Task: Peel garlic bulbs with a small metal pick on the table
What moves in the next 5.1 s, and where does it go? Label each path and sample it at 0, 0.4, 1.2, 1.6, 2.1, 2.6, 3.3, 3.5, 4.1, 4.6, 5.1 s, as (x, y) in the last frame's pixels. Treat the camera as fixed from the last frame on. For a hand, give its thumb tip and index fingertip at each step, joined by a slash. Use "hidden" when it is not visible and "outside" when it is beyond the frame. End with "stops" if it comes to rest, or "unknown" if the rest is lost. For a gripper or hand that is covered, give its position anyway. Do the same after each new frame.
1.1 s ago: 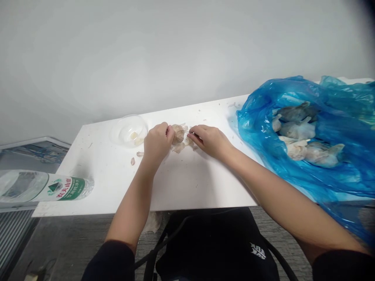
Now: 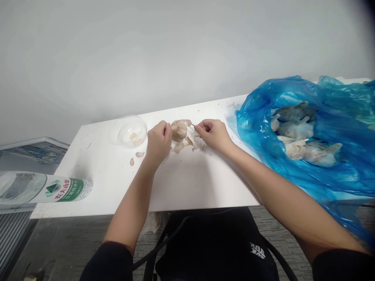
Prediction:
garlic bulb: (179, 130) (179, 129) (178, 127) (177, 127) (177, 126) (182, 126) (177, 126) (179, 127) (184, 126) (185, 127) (173, 124)
small metal pick: (194, 126) (191, 129) (190, 127) (190, 126) (189, 127) (193, 126) (190, 127) (190, 127) (194, 127) (194, 126) (207, 117)
right hand: (195, 127)/(198, 134) (190, 130)/(194, 139) (191, 129)/(193, 135) (191, 130)/(193, 136) (191, 130)/(192, 136) (194, 129)/(197, 138) (193, 130)/(194, 138) (193, 130)/(194, 137) (195, 129)/(198, 138) (197, 129)/(196, 135) (208, 120)/(206, 125)

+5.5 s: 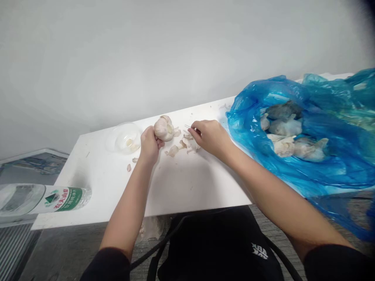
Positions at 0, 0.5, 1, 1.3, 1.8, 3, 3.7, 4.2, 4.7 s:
garlic bulb: (164, 129) (170, 131) (172, 132) (174, 132) (164, 129) (167, 131) (171, 132) (175, 133) (177, 134)
small metal pick: (190, 127) (181, 130) (182, 130) (184, 131) (187, 129) (183, 126) (182, 129) (185, 131) (186, 132)
left hand: (157, 128)/(153, 137) (159, 127)/(158, 139) (159, 130)/(162, 140) (161, 131)/(163, 141) (155, 124)/(153, 138) (161, 126)/(157, 136) (158, 127)/(160, 139) (161, 132)/(164, 141) (166, 132)/(167, 142)
right hand: (191, 130)/(193, 135) (181, 133)/(184, 139) (184, 132)/(191, 141) (187, 132)/(193, 140) (189, 132)/(190, 135) (185, 129)/(183, 130) (184, 132)/(187, 142) (188, 134)/(194, 141) (188, 134)/(188, 139)

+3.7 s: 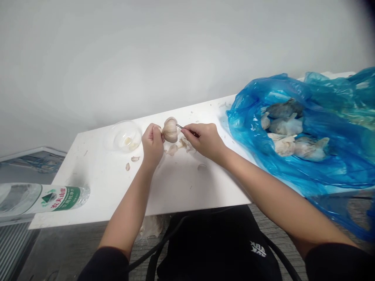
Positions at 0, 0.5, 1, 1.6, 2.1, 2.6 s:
garlic bulb: (171, 130) (175, 131) (177, 133) (176, 132) (172, 130) (161, 130)
small metal pick: (182, 127) (185, 130) (186, 131) (183, 129) (181, 126) (190, 132)
left hand: (157, 125)/(160, 137) (161, 130)/(163, 140) (165, 131)/(166, 140) (163, 130)/(165, 140) (158, 128)/(160, 139) (158, 125)/(159, 128)
right hand: (184, 131)/(187, 140) (188, 132)/(194, 140) (188, 132)/(188, 137) (186, 132)/(185, 136) (186, 127)/(187, 134) (194, 133)/(194, 138)

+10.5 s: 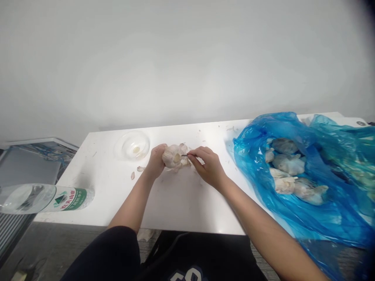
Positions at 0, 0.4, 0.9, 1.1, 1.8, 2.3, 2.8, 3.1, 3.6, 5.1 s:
garlic bulb: (172, 156) (172, 157) (173, 156) (174, 157) (177, 158) (171, 153) (166, 150) (171, 152) (172, 153) (167, 148)
small metal pick: (186, 155) (186, 156) (186, 157) (187, 158) (188, 157) (194, 151) (188, 152) (187, 153) stops
left hand: (171, 146)/(163, 155) (172, 147)/(162, 156) (170, 146)/(163, 156) (169, 146)/(164, 157) (166, 150)/(165, 159) (158, 149)/(160, 157) (157, 141)/(157, 151) (164, 143)/(161, 154) (165, 144)/(162, 154) (166, 149)/(161, 152)
right hand: (190, 156)/(187, 158) (189, 156)/(188, 159) (190, 157)/(188, 160) (191, 157)/(190, 161) (193, 156)/(192, 161) (196, 153)/(195, 156) (192, 153)/(189, 155) (192, 154)/(188, 156) stops

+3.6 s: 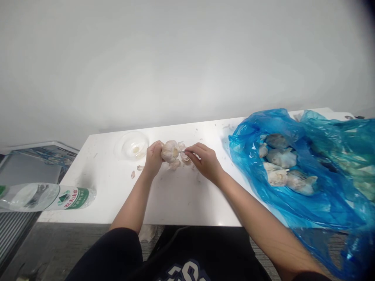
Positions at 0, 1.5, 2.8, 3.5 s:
garlic bulb: (170, 151) (166, 146) (170, 147) (170, 143)
small metal pick: (183, 151) (183, 152) (193, 149) hidden
left hand: (163, 142)/(160, 153) (165, 147)/(159, 151) (162, 145)/(160, 153) (167, 137)/(165, 139)
right hand: (187, 152)/(184, 155) (186, 155)/(185, 155) (196, 149)/(197, 152) (189, 153)/(188, 156)

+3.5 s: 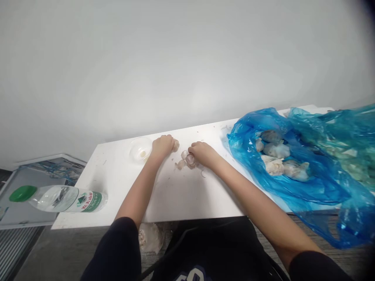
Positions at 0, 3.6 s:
garlic bulb: (175, 145) (205, 139)
left hand: (172, 140)/(170, 143) (203, 133)/(205, 135)

